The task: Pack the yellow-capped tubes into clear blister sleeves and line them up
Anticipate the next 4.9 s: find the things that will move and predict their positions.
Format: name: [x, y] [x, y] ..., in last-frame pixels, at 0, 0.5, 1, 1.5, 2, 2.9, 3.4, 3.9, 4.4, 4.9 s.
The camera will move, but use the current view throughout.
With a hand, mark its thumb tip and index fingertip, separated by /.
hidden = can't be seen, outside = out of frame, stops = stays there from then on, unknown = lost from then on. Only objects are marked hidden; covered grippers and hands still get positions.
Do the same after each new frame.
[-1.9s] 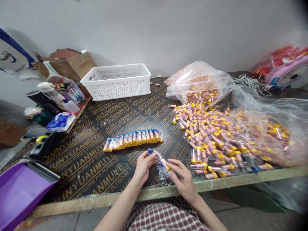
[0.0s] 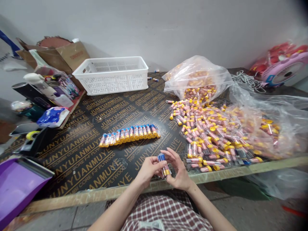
yellow-capped pink tube: [164, 166] [128, 152] [101, 141] stops
clear blue-topped sleeve: [163, 162] [128, 149] [102, 139] stops
yellow-capped pink tube: hidden hidden hidden hidden [174, 156] [171, 154] [168, 154] [162, 158] [161, 161] [163, 168]
clear blue-topped sleeve: hidden hidden [159, 161] [160, 163] [160, 162] [160, 163] [153, 150] [153, 151] [157, 153] [162, 164]
yellow-capped pink tube: hidden hidden hidden [180, 152] [160, 147] stops
left hand: [167, 162]/[167, 164] [116, 132]/[110, 137] [158, 159]/[155, 157] [157, 162]/[158, 165] [157, 161]/[154, 163] [155, 162]/[155, 163] [152, 149]/[150, 150] [148, 146]/[148, 150] [159, 155]/[160, 154] [166, 163]/[165, 166]
right hand: [166, 174]/[167, 149] [184, 148]/[186, 144] [185, 151]/[185, 147] [182, 154]/[178, 145] [175, 156]/[172, 154] [175, 158]/[173, 155] [173, 161]/[171, 156] [168, 165]/[164, 159] [167, 166]/[165, 152] [167, 175]/[164, 152]

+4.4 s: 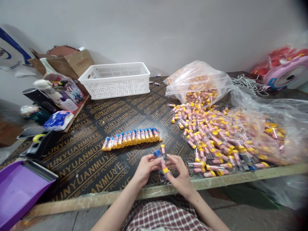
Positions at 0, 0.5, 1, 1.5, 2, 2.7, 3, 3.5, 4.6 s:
yellow-capped pink tube: [163, 165] [165, 172] [165, 171] [143, 154] [125, 150] [104, 144] stops
clear blue-topped sleeve: [159, 157] [164, 168] [164, 167] [143, 151] [125, 147] [105, 142] stops
yellow-capped pink tube: [163, 150] [163, 150] [163, 150] [163, 150] [163, 150] [169, 153] [178, 153] [171, 159] [165, 172]
clear blue-topped sleeve: hidden hidden hidden hidden hidden [161, 165] [159, 161] [156, 154] [165, 168]
left hand: [162, 159]/[163, 158] [168, 167]/[167, 170] [168, 167]/[167, 170] [146, 150]/[144, 154] [115, 135]/[112, 140] [159, 166]/[159, 166] [160, 161]/[155, 162] [152, 150]/[152, 154] [167, 166]/[166, 168]
right hand: [169, 170]/[167, 156] [170, 179]/[166, 156] [170, 179]/[167, 156] [166, 170]/[170, 147] [169, 157]/[171, 144] [171, 156]/[167, 142] [176, 156]/[173, 148] [177, 167]/[174, 160] [170, 180]/[165, 157]

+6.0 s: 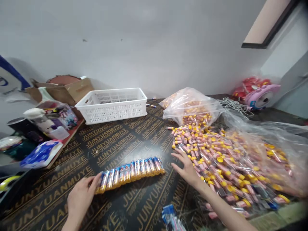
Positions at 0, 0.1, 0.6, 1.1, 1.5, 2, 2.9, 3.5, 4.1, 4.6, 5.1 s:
yellow-capped pink tube: [99, 184] [97, 183] [94, 183] [91, 183] [90, 189] stops
clear blue-topped sleeve: [100, 180] [98, 180] [95, 180] [93, 180] [91, 186] stops
yellow-capped pink tube: hidden hidden hidden hidden hidden [187, 193] [186, 211] [175, 216] [179, 230] [179, 230] [177, 228]
clear blue-topped sleeve: hidden hidden hidden hidden [169, 215] [173, 217] [164, 198] [164, 205] [176, 223] stops
yellow-capped pink tube: hidden hidden hidden hidden hidden [191, 199] outside stops
right hand: [173, 163]/[171, 155] [171, 149]/[171, 143] [168, 132]/[169, 129] [168, 159]/[168, 153] [177, 183]/[172, 180] [187, 190]/[177, 185] [193, 220]/[188, 208] [186, 228]/[179, 215] outside/[177, 202] outside/[180, 202] outside/[179, 201]

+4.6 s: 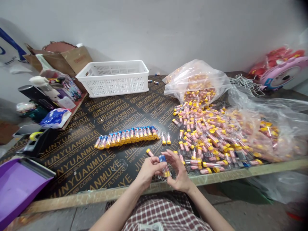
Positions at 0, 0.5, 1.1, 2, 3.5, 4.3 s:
yellow-capped pink tube: [165, 167] [163, 166] [144, 130] stops
clear blue-topped sleeve: [164, 164] [162, 163] [143, 127] [143, 129] stops
yellow-capped pink tube: [151, 154] [151, 154] [150, 151] [177, 154] [159, 157] [164, 167]
clear blue-topped sleeve: hidden hidden hidden [160, 162] [153, 153] [163, 164]
left hand: [167, 164]/[166, 163] [167, 164]/[165, 164] [148, 126]/[141, 124] [158, 161]/[159, 166] [149, 147]/[148, 151] [166, 164]/[165, 165]
right hand: [169, 176]/[168, 152] [168, 176]/[167, 151] [154, 153]/[149, 144] [173, 154]/[173, 152] [168, 168]/[164, 160] [169, 175]/[165, 153]

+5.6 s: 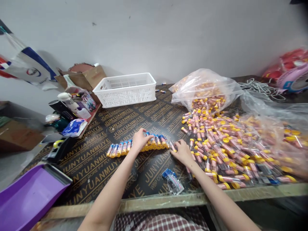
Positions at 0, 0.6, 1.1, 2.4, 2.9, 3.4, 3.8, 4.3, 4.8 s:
yellow-capped pink tube: [173, 148] [183, 157] [182, 163] [175, 166] [170, 172] [175, 178] [174, 178] [164, 165] hidden
clear blue-topped sleeve: hidden [170, 174] [169, 169] [162, 162] [163, 162] [173, 174] [173, 174] [163, 161] hidden
yellow-capped pink tube: [179, 145] [185, 155] [184, 156] [184, 156] [184, 156] [184, 156] [184, 156] [184, 156] hidden
left hand: [153, 135]/[147, 132] [168, 176]/[166, 177] [165, 169]/[162, 168] [158, 158]/[158, 162] [166, 163]/[165, 161] [176, 176]/[176, 177] [177, 175]/[175, 177] [166, 161]/[163, 162] [148, 136]/[143, 133]
right hand: [172, 149]/[174, 146] [180, 158]/[178, 155] [185, 168]/[182, 163] [182, 177]/[177, 167] [178, 179]/[172, 168] [179, 189]/[175, 164] [179, 188]/[176, 162] [176, 182]/[179, 156] [183, 170]/[185, 154]

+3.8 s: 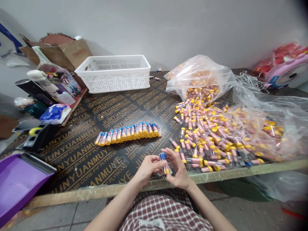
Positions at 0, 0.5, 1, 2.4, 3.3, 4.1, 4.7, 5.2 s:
yellow-capped pink tube: [165, 165] [155, 153] hidden [135, 130] stops
clear blue-topped sleeve: [164, 161] [154, 149] hidden [135, 127] stops
yellow-capped pink tube: hidden hidden [178, 154] [167, 155] [165, 165] [165, 164] [142, 143] [129, 131]
clear blue-topped sleeve: hidden hidden hidden [154, 148] [164, 161] [163, 161] [127, 127] [129, 128]
left hand: [167, 162]/[165, 163] [157, 149]/[154, 150] [140, 124]/[134, 121] [150, 146]/[150, 149] [166, 161]/[166, 164] [167, 161]/[166, 165] [133, 125]/[129, 128] [161, 163]/[159, 164]
right hand: [168, 173]/[167, 150] [166, 168]/[170, 144] [173, 157]/[176, 142] [172, 162]/[168, 154] [170, 173]/[166, 150] [169, 173]/[169, 149] [175, 159]/[178, 144] [173, 153]/[174, 146]

